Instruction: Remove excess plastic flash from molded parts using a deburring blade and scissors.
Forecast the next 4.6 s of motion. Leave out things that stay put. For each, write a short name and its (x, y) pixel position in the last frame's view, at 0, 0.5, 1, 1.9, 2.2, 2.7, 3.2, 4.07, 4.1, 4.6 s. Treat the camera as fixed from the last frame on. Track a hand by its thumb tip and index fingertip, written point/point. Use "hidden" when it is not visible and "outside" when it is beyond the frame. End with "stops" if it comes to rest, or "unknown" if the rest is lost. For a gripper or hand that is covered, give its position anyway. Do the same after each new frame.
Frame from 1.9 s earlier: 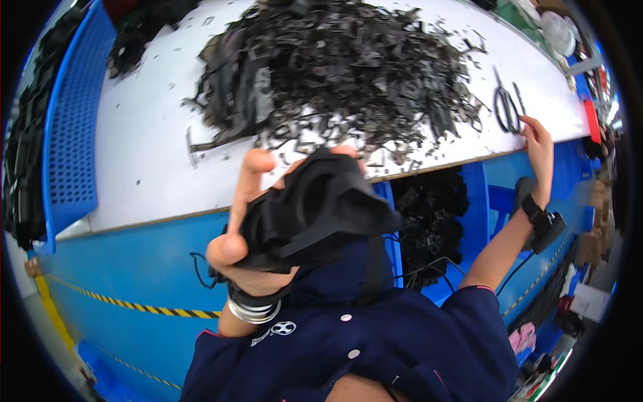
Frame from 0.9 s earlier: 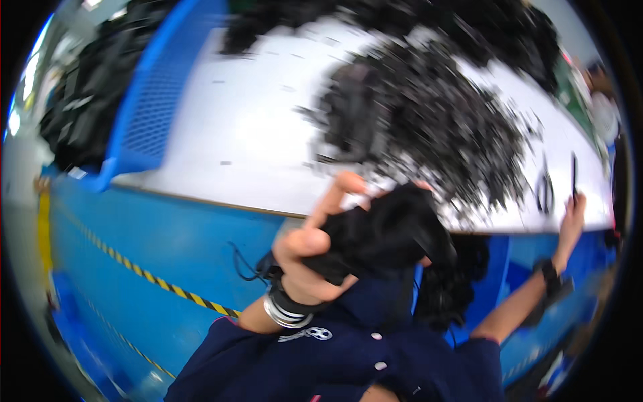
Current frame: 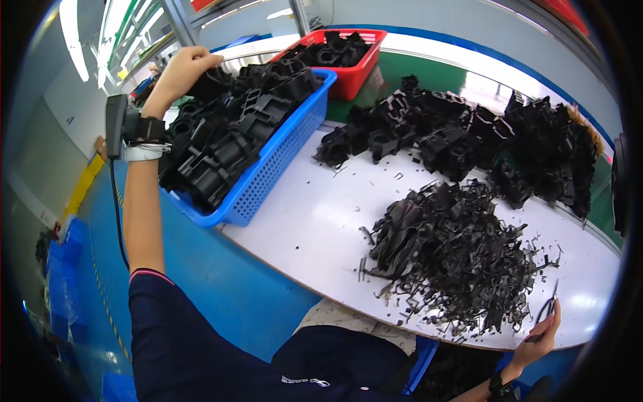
black twin-bore molded part: (209, 84) hidden hidden hidden hidden (222, 100) (225, 107) hidden hidden hidden
black twin-bore molded part: (384, 142) (384, 142) (384, 142) (384, 142) (384, 142) (384, 142) (384, 142) (384, 142) (384, 142) (391, 129)
black tape-wrapped deburring blade: (535, 337) (542, 335) (546, 343) (537, 345) (530, 331) (532, 334) (531, 335) (524, 341) (523, 344) (538, 348)
left hand: (217, 58)/(207, 66) (239, 83)/(241, 68) (388, 391)/(419, 385) (374, 279)/(400, 274) (363, 272)/(395, 266) (215, 89)/(232, 73) (231, 103)/(222, 93) (240, 87)/(233, 71) (252, 85)/(244, 72) (402, 159)/(398, 138)
right hand: (551, 317)/(559, 301) (557, 315)/(565, 299) (561, 321)/(569, 304) (555, 321)/(563, 305) (548, 311)/(556, 300) (544, 319)/(553, 304) (544, 317)/(553, 304) (543, 320)/(550, 307) (542, 321)/(548, 307) (552, 343)/(558, 313)

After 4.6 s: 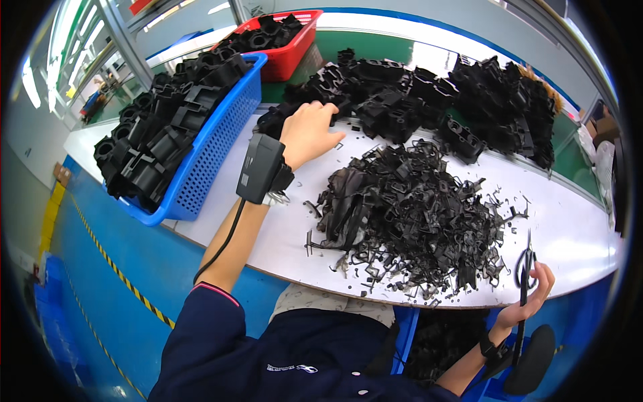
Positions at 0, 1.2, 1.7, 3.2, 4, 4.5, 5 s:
black twin-bore molded part: (323, 102) (366, 176) (362, 176) (368, 194) (370, 178) (364, 170) (383, 175)
black tape-wrapped deburring blade: (523, 301) (436, 211) (432, 210) (431, 245) (453, 213) (449, 199) (458, 183)
left hand: (339, 130)/(332, 110) (358, 164)/(374, 150) (364, 194)/(372, 143) (383, 190)/(380, 161) (362, 155)/(389, 144) (353, 164)/(369, 135) (300, 138)/(355, 132)
right hand: (538, 294)/(537, 264) (410, 223)/(407, 192) (417, 227)/(410, 195) (392, 223)/(399, 217) (397, 230)/(405, 245) (400, 206)/(390, 221) (420, 205)/(413, 219)

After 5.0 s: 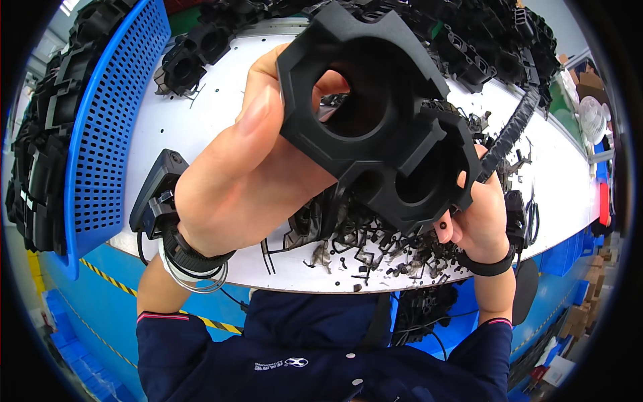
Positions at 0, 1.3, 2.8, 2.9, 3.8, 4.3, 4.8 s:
black twin-bore molded part: (382, 121) (358, 88) (359, 124) (345, 153) (343, 206) (335, 227) (327, 255)
black tape-wrapped deburring blade: (505, 141) (536, 199) (396, 270) (430, 263) (474, 139) (388, 173) (477, 137)
left hand: (195, 74)/(315, 40) (227, 40)/(348, 50) (289, 89)/(358, 83) (329, 156)/(360, 103) (341, 247)/(374, 114) (320, 282)/(378, 166) (274, 313)/(381, 163)
right hand: (440, 167)/(430, 191) (432, 208)/(446, 183) (417, 197)/(424, 181) (434, 179)/(443, 177) (414, 179)/(414, 160) (396, 207)/(400, 200) (411, 247)/(415, 233)

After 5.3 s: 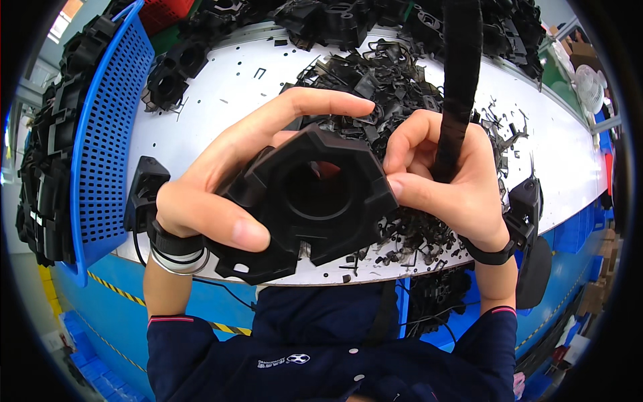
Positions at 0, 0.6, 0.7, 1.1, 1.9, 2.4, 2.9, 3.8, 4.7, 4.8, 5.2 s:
black twin-bore molded part: (306, 203) (298, 191) (293, 178) (275, 158) (289, 154) (372, 177) (311, 126) (324, 164) (272, 69) outside hidden
black tape-wrapped deburring blade: (457, 100) (466, 93) (478, 91) (516, 98) (453, 113) (419, 191) (432, 238) (387, 269) (415, 153) (419, 153) (404, 172)
left hand: (266, 248)/(339, 106) (245, 221)/(341, 102) (233, 202)/(345, 98) (216, 134)/(329, 92) (244, 109)/(347, 125) (375, 204)/(379, 105) (281, 85)/(354, 110) (308, 118)/(366, 139) (248, 72)/outside outside unknown
right hand: (386, 183)/(397, 168) (411, 167)/(412, 170) (430, 147)/(432, 170) (444, 134)/(451, 162) (397, 169)/(419, 166) (401, 174)/(412, 161) (401, 151)/(411, 145) (387, 183)/(389, 170) (429, 125)/(415, 96) (423, 131)/(405, 103) (408, 126)/(395, 105)

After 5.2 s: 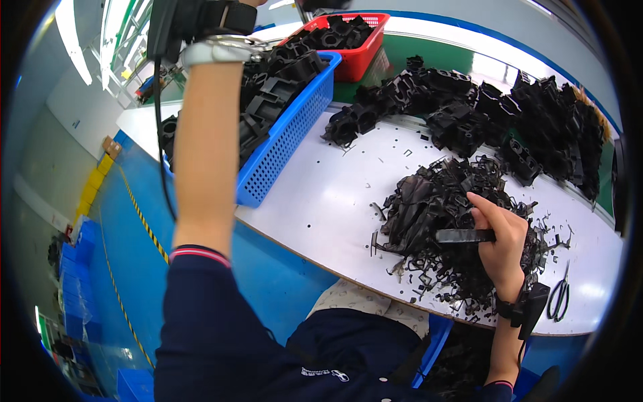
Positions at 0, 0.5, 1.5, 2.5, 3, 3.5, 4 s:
black twin-bore molded part: (327, 3) (326, 41) (293, 52) (244, 62) (244, 68) hidden hidden
black tape-wrapped deburring blade: (468, 236) (455, 251) (453, 257) (491, 242) (485, 241) (475, 232) (481, 210)
left hand: outside (316, 50)/(329, 31) (291, 51)/(291, 40) (252, 57)/(243, 48) (254, 64)/(240, 56) (348, 2)/outside unknown
right hand: (479, 210)/(474, 194) (479, 237)/(470, 201) (479, 242)/(470, 206) (503, 211)/(497, 195) (499, 212)/(492, 194) (499, 222)/(493, 185) (502, 210)/(503, 183)

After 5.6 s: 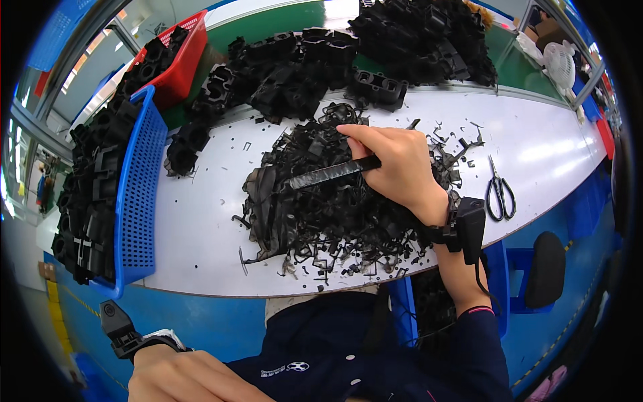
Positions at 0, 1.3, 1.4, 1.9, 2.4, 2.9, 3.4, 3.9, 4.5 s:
black twin-bore molded part: (187, 148) (179, 151) (183, 149) (213, 150) (268, 160) (264, 165) (254, 163) (260, 175) (153, 123)
black tape-wrapped deburring blade: (342, 169) hidden hidden (429, 156) (389, 141) (336, 210) (336, 196) (395, 158) (500, 94)
right hand: (367, 157)/(348, 136) outside outside (369, 202)/(387, 184) (419, 82)/(357, 129) (312, 219)/(299, 201) (309, 194)/(298, 173) (365, 124)/(349, 102) (467, 62)/(458, 52)

